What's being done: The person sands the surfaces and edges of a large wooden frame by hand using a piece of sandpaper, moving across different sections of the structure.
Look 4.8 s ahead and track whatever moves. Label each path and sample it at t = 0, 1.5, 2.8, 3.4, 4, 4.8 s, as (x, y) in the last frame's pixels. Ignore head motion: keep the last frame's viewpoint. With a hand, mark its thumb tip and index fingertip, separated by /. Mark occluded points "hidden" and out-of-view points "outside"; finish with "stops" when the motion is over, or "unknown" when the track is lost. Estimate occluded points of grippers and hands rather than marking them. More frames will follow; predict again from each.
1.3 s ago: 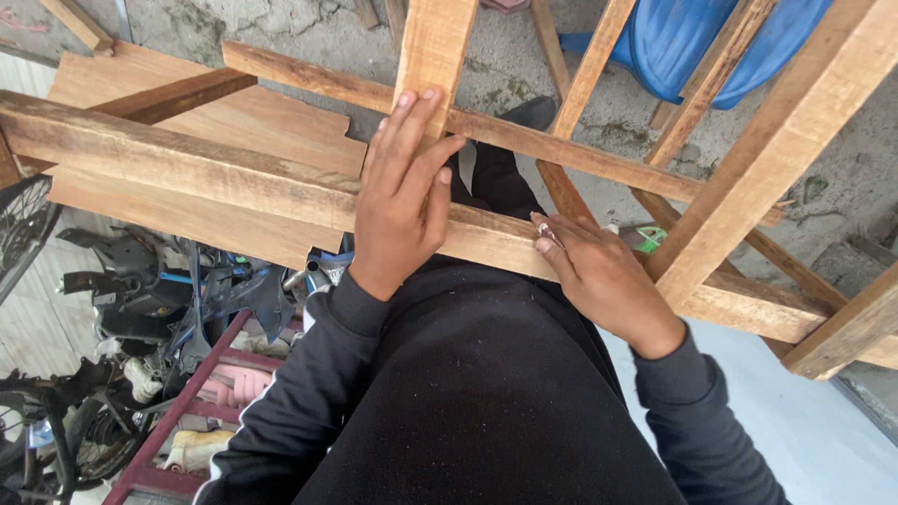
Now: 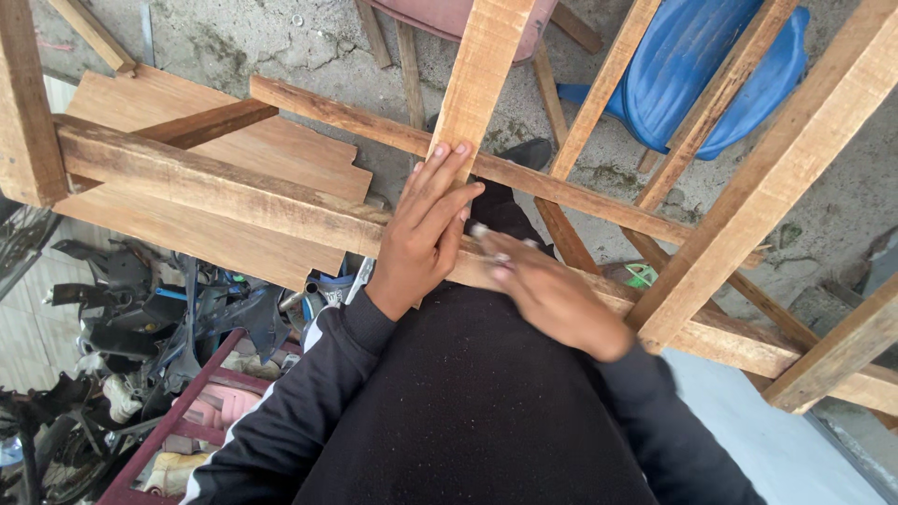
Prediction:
worn maroon sandpaper piece: (485, 238) (530, 253) (518, 244) (551, 252) (475, 250) (474, 244)
left hand: (459, 206)/(479, 183) (459, 201)/(479, 179) (460, 199)/(480, 176) (455, 201)/(473, 177) (453, 211)/(469, 184) (392, 227)/(391, 218)
right hand: (505, 272)/(489, 248) (530, 272)/(516, 248) (515, 257)/(492, 242) (543, 253)/(547, 271) (478, 261)/(482, 256) (483, 267)/(501, 272)

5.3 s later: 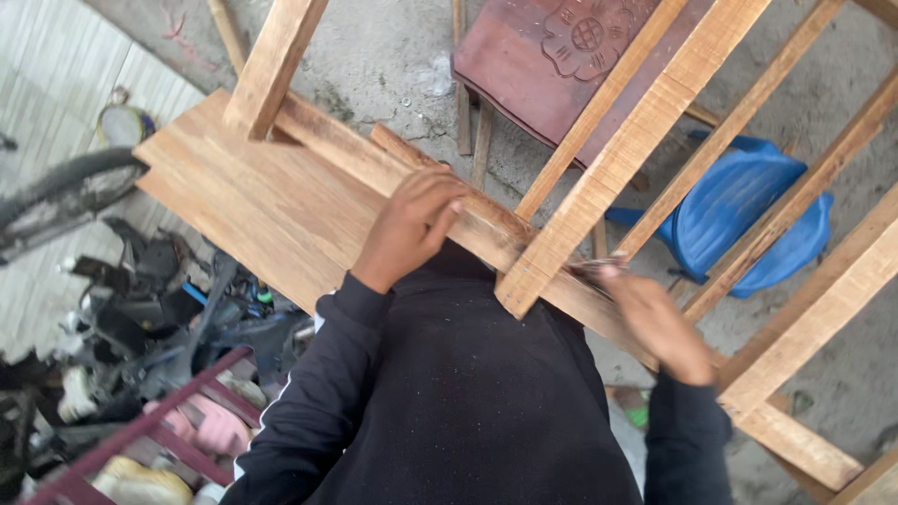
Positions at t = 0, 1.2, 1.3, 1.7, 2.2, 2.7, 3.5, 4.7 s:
worn maroon sandpaper piece: (595, 268) (444, 171) (418, 144) (411, 140) (429, 170) (430, 166) (441, 189) (444, 174)
left hand: (459, 205)/(464, 192) (335, 45)/outside (336, 42)/outside (328, 35)/outside (330, 38)/outside (332, 40)/outside (329, 43)/outside (310, 33)/outside
right hand: (606, 271)/(594, 282) (435, 163)/(438, 189) (390, 137)/(404, 154) (401, 133)/(411, 148) (424, 156)/(440, 151) (403, 200)/(409, 180) (430, 191)/(439, 181) (435, 180)/(456, 171)

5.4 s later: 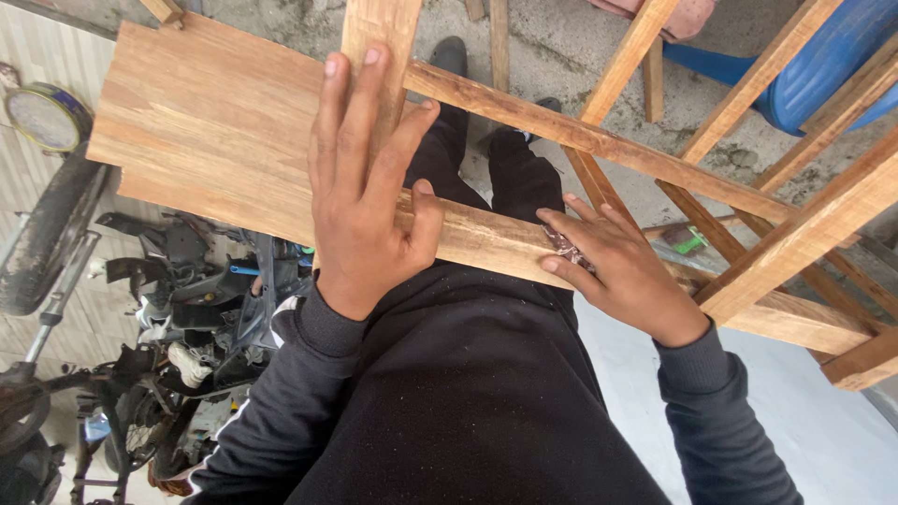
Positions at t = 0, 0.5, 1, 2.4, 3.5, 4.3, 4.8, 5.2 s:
worn maroon sandpaper piece: (565, 245) hidden hidden (545, 254) (578, 280) (468, 280) (378, 262) (378, 236)
left hand: (412, 180)/(429, 102) (415, 181)/(430, 107) (415, 177)/(427, 111) (395, 191)/(407, 151) (387, 167)/(418, 111) (368, 201)/(370, 166) (365, 203)/(342, 157) (364, 203)/(337, 157)
right hand: (532, 270)/(537, 210) (520, 235)/(513, 219) (537, 243)/(512, 202) (549, 270)/(530, 224) (578, 255)/(575, 260) (446, 251)/(458, 248) (388, 256)/(392, 254) (406, 269)/(376, 259)

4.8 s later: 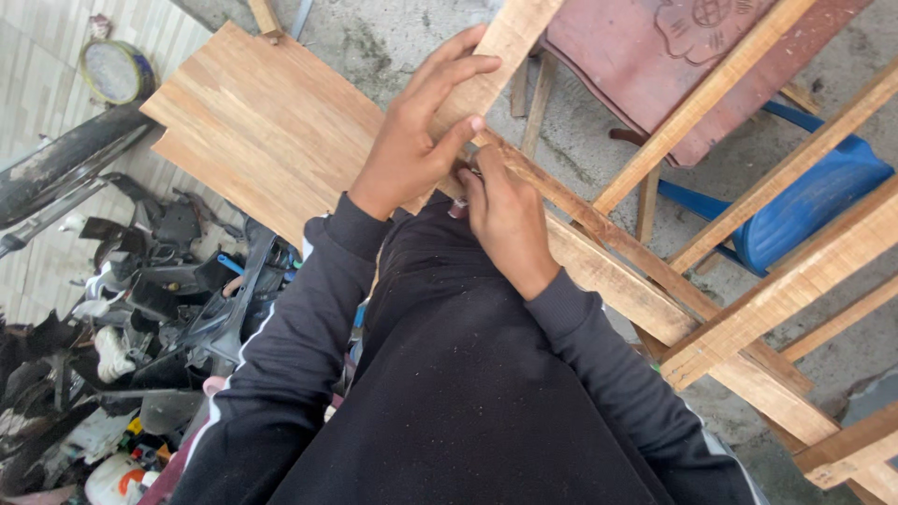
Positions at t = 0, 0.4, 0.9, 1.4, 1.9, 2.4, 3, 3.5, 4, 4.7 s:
worn maroon sandpaper piece: (462, 185) (467, 166) (487, 188) (519, 236) (619, 294) (558, 263) (541, 219) (495, 198) (530, 219) (505, 192)
left hand: (478, 123)/(494, 63) (477, 123)/(490, 62) (478, 123)/(487, 49) (477, 125)/(492, 57) (482, 121)/(499, 67) (479, 114)/(526, 90) (522, 107)/(513, 99) (519, 109)/(512, 104) (538, 109)/(527, 98) (584, 92)/(566, 82)
right hand: (472, 182)/(477, 181) (476, 207)/(460, 183) (479, 201)/(468, 181) (508, 222)/(517, 212) (621, 277)/(619, 281) (567, 252)/(577, 258) (554, 205)/(557, 206) (506, 201)/(506, 204) (525, 213)/(525, 215) (492, 196)/(499, 191)

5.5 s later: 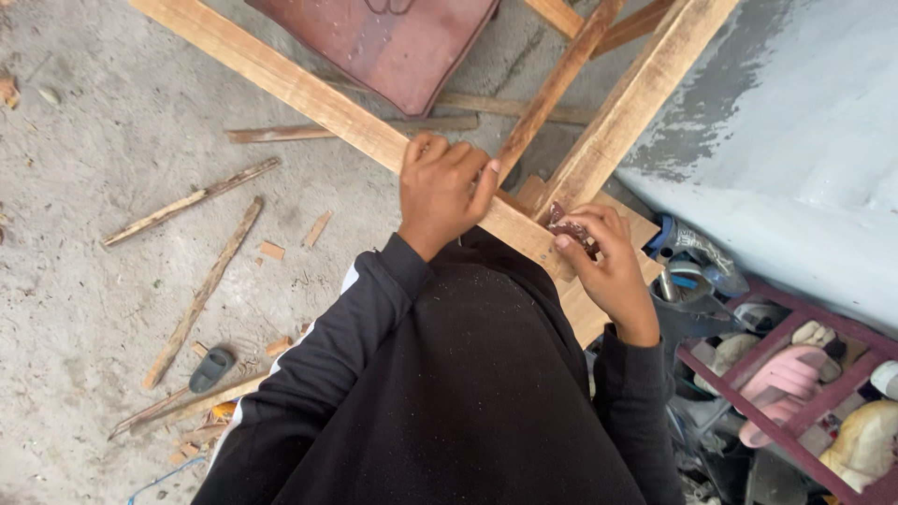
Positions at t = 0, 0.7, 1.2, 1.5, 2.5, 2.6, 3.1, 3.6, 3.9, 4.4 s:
worn maroon sandpaper piece: (570, 229) (529, 215) (413, 130) (316, 69) (353, 96) (298, 54) outside (293, 49) (299, 67) (317, 69)
left hand: (493, 160)/(483, 168) (485, 193)/(483, 175) (292, 34)/(292, 29) outside outside outside outside outside outside outside
right hand: (559, 238)/(560, 225) (522, 219)/(527, 199) (414, 136)/(407, 123) (320, 77)/(314, 60) (361, 79)/(363, 112) (299, 33)/(290, 62) outside (305, 46)/(309, 27) (260, 83)/(298, 47) (301, 93)/(313, 55)

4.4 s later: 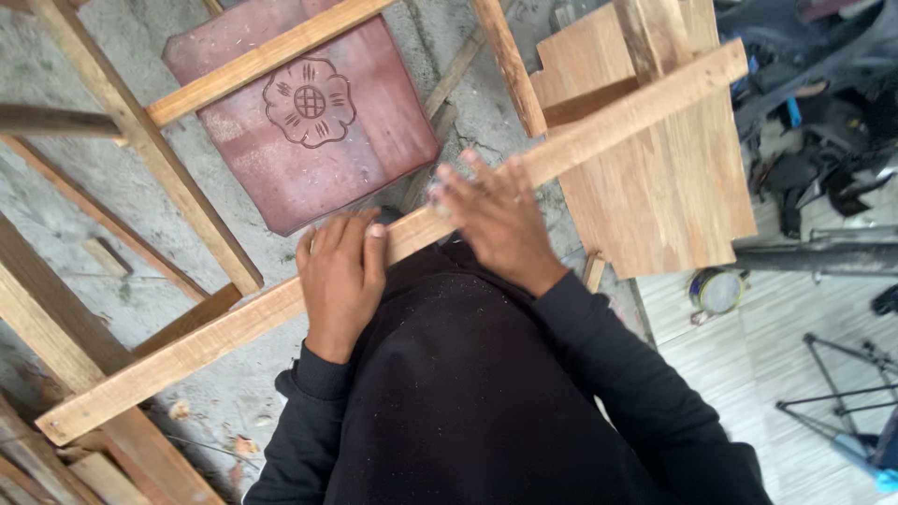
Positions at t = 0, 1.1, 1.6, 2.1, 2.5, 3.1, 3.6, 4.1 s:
worn maroon sandpaper piece: (446, 194) (621, 121) (583, 144) (543, 165) (528, 177) (498, 185) (489, 194) (489, 191)
left hand: (375, 228)/(376, 215) (463, 255)/(473, 203) (425, 260)/(457, 213) (433, 254)/(458, 208) (444, 247)/(464, 199) (436, 252)/(464, 203) (385, 308)/(402, 265) (376, 339)/(395, 267)
right hand: (456, 217)/(434, 190) (667, 130)/(646, 100) (617, 162)/(601, 123) (581, 176)/(561, 140) (570, 187)/(550, 149) (534, 198)/(508, 168) (538, 192)/(515, 164) (534, 185)/(504, 162)

